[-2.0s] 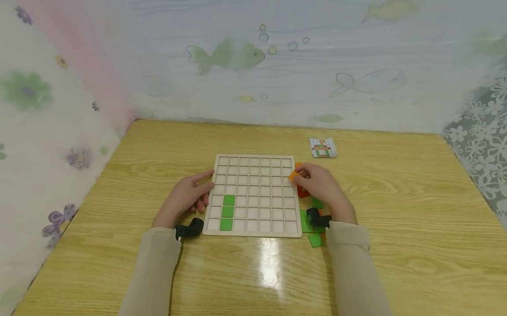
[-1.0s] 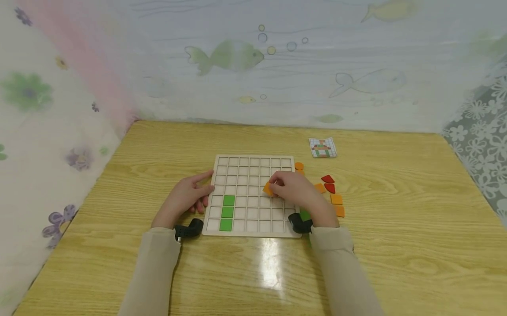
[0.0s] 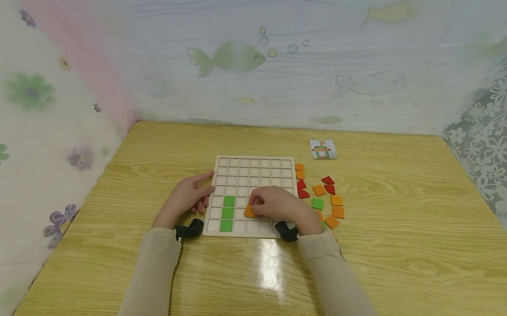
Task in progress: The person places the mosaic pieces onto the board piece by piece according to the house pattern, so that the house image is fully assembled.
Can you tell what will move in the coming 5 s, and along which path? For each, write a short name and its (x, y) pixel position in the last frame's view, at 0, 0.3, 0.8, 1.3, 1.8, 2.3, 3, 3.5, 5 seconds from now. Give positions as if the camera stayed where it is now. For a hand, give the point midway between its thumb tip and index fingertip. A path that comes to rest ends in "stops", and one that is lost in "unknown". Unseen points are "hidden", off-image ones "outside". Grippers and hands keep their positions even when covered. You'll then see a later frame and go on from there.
orange square tile: (250, 212) (246, 215) (240, 219) (239, 225) stops
right hand: (249, 209) (246, 212) (239, 218) (239, 222) (239, 221) (243, 210) (272, 193) (290, 186) (316, 188)

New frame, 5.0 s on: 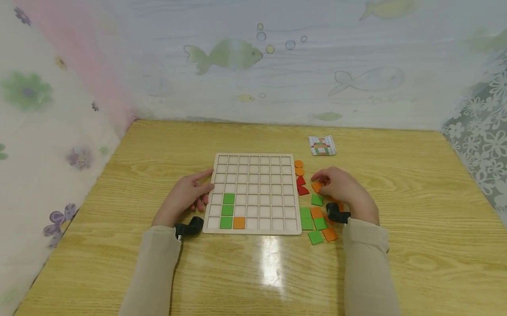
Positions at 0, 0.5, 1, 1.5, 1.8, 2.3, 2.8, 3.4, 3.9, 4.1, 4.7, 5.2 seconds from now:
orange square tile: (317, 187) (316, 186) (312, 184) (302, 181) (288, 186) (276, 192) (265, 202) (254, 215) (251, 222) stops
right hand: (315, 185) (312, 187) (308, 182) (299, 179) (284, 183) (274, 189) (266, 199) (254, 212) (252, 219) (251, 220) (251, 217) (247, 214)

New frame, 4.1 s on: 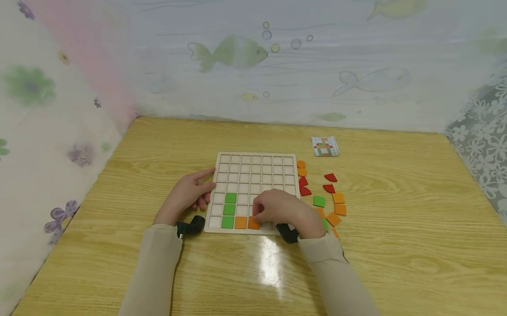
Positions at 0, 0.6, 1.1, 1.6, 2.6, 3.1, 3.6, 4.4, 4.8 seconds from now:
right hand: (253, 220) (253, 217) (249, 214) (259, 219) (316, 194) (333, 193) (334, 197) (338, 198) (330, 194)

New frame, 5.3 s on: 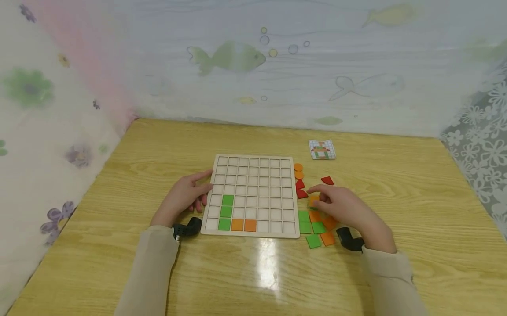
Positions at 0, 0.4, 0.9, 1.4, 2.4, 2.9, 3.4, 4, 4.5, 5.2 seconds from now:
orange square tile: (314, 201) (303, 204) (287, 208) (271, 220) (264, 223) stops
right hand: (306, 200) (297, 203) (280, 210) (265, 220) (258, 222) (257, 223) (258, 224) (265, 218) (290, 204) (311, 199)

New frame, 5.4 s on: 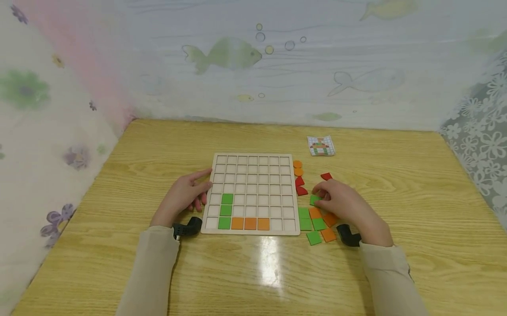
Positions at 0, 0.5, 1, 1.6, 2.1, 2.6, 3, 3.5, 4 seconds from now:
green square tile: (314, 200) (315, 200) (316, 197) (306, 191) (283, 202) (272, 207) (266, 207) (262, 211) (263, 211)
right hand: (310, 199) (310, 201) (310, 200) (299, 192) (277, 200) (268, 207) (261, 207) stops

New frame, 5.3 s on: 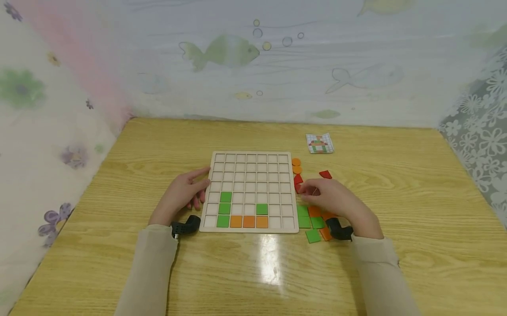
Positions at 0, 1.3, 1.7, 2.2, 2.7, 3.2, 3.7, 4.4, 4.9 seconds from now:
green square tile: (303, 211) (302, 208) (302, 205) (297, 191) (276, 198) (269, 194) (265, 197) stops
right hand: (298, 197) (299, 210) (301, 206) (292, 189) (273, 196) (268, 193) (264, 194) stops

